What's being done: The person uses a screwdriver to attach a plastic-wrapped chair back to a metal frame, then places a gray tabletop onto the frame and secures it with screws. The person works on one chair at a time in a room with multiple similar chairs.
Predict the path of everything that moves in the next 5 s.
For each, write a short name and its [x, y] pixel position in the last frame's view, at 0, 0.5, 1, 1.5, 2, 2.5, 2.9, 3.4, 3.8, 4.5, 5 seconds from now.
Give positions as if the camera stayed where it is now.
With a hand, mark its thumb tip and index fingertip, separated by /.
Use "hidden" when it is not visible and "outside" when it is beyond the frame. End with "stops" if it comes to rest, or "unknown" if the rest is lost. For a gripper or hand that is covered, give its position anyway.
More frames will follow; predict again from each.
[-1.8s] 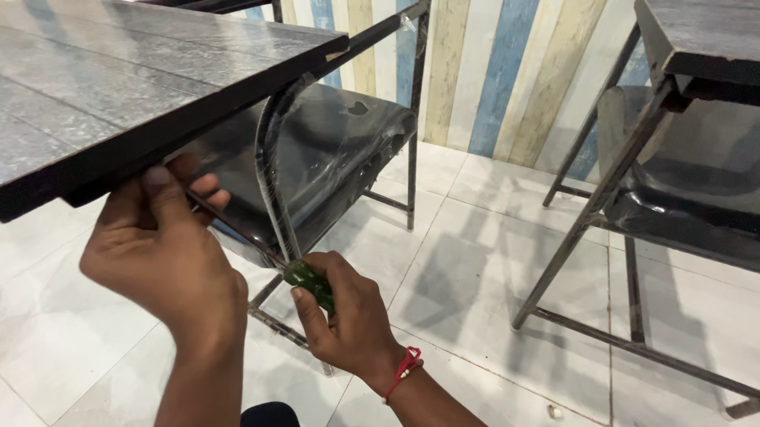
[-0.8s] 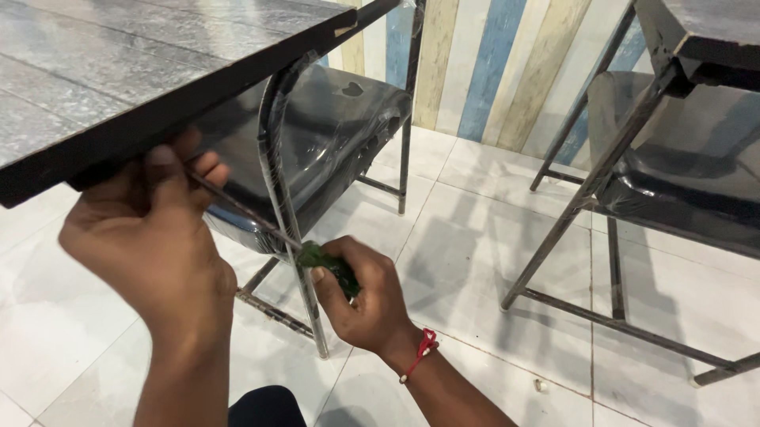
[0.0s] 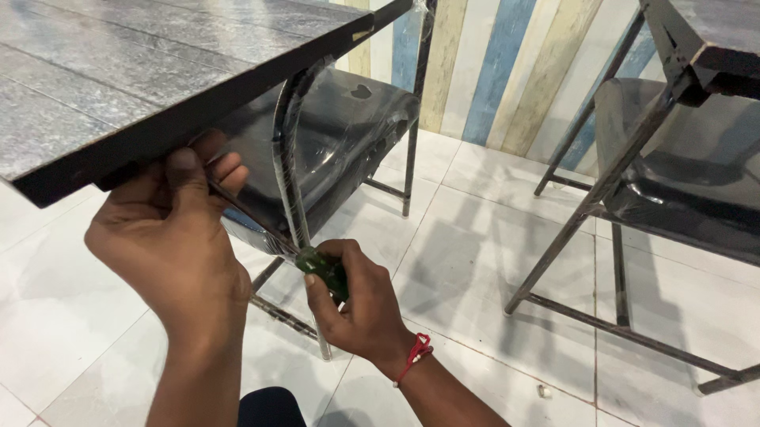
left hand: [189, 141]/[196, 133] [200, 152]/[204, 133] [212, 150]/[218, 136] [223, 153]/[223, 136] [212, 149]/[213, 131] [208, 155]/[209, 145] [241, 205]/[220, 202] [252, 238]/[273, 215] [227, 208]/[258, 188] [234, 211]/[279, 190] [248, 222]/[289, 196]
right hand: [309, 276]/[320, 257] [320, 273]/[311, 261] [308, 277]/[311, 259] [284, 278]/[309, 262] [288, 273]/[307, 261] [310, 269]/[321, 252] [312, 271]/[314, 263] [326, 266]/[314, 270] [310, 270]/[315, 260] [326, 271]/[314, 275] [323, 268]/[315, 274]

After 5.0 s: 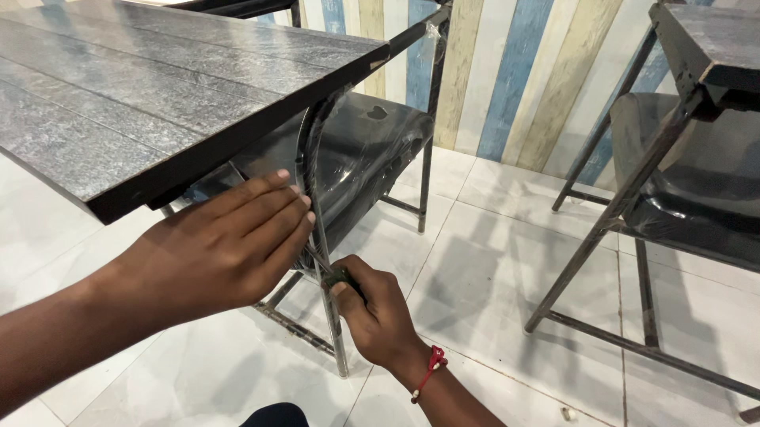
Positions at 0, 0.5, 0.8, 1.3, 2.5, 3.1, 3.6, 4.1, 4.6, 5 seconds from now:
green-handled screwdriver: [321, 262] [319, 260] [318, 267] [326, 258] [338, 248] [336, 251] [341, 257] [356, 255] [383, 257] [404, 232]
left hand: [269, 239]/[307, 215] [257, 224]/[292, 210] [256, 219]/[287, 192] [259, 214]/[282, 185] [262, 210]/[276, 190] [256, 209]/[271, 196] [257, 209]/[276, 193] [176, 233]/[128, 115] [216, 222]/[194, 118] [227, 207]/[175, 146]
right hand: [338, 284]/[331, 289] [332, 283]/[328, 286] [316, 291]/[331, 276] [327, 281]/[350, 260] [356, 269]/[362, 252] [347, 279]/[352, 254] [357, 281]/[361, 257] [365, 283]/[366, 266] [372, 290]/[373, 279] [310, 247]/[334, 220]

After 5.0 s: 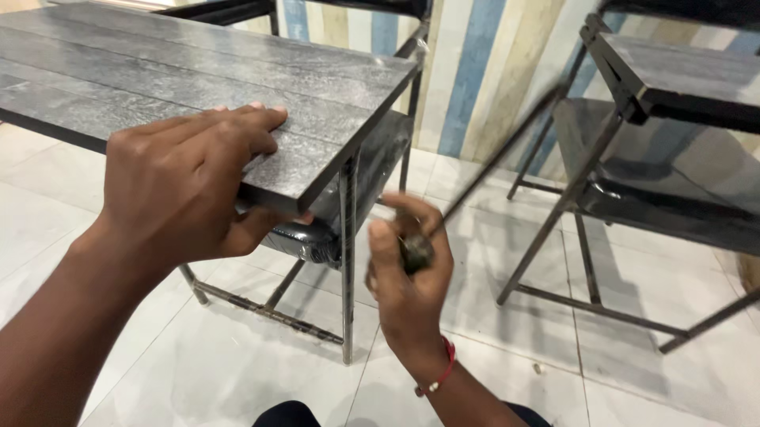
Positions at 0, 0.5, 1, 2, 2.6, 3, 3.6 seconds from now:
green-handled screwdriver: [455, 208] [306, 149] [392, 133] [541, 85] [227, 134] [271, 135] [333, 111]
black chair with gray tabletop: [202, 89] [173, 87] [191, 102] [265, 87] [263, 81] [252, 87] [251, 78]
left hand: [311, 198]/[264, 145] [258, 182]/[235, 124] [173, 176]/[145, 116] [212, 153]/[170, 108] [196, 136]/[154, 78] [152, 137]/[94, 92] [95, 103]/[47, 71]
right hand: [377, 228]/[384, 203] [227, 182]/[268, 143] [312, 147]/[333, 115] [481, 87]/[509, 81] [274, 163]/[290, 85] [289, 170]/[323, 95] [272, 140]/[325, 95]

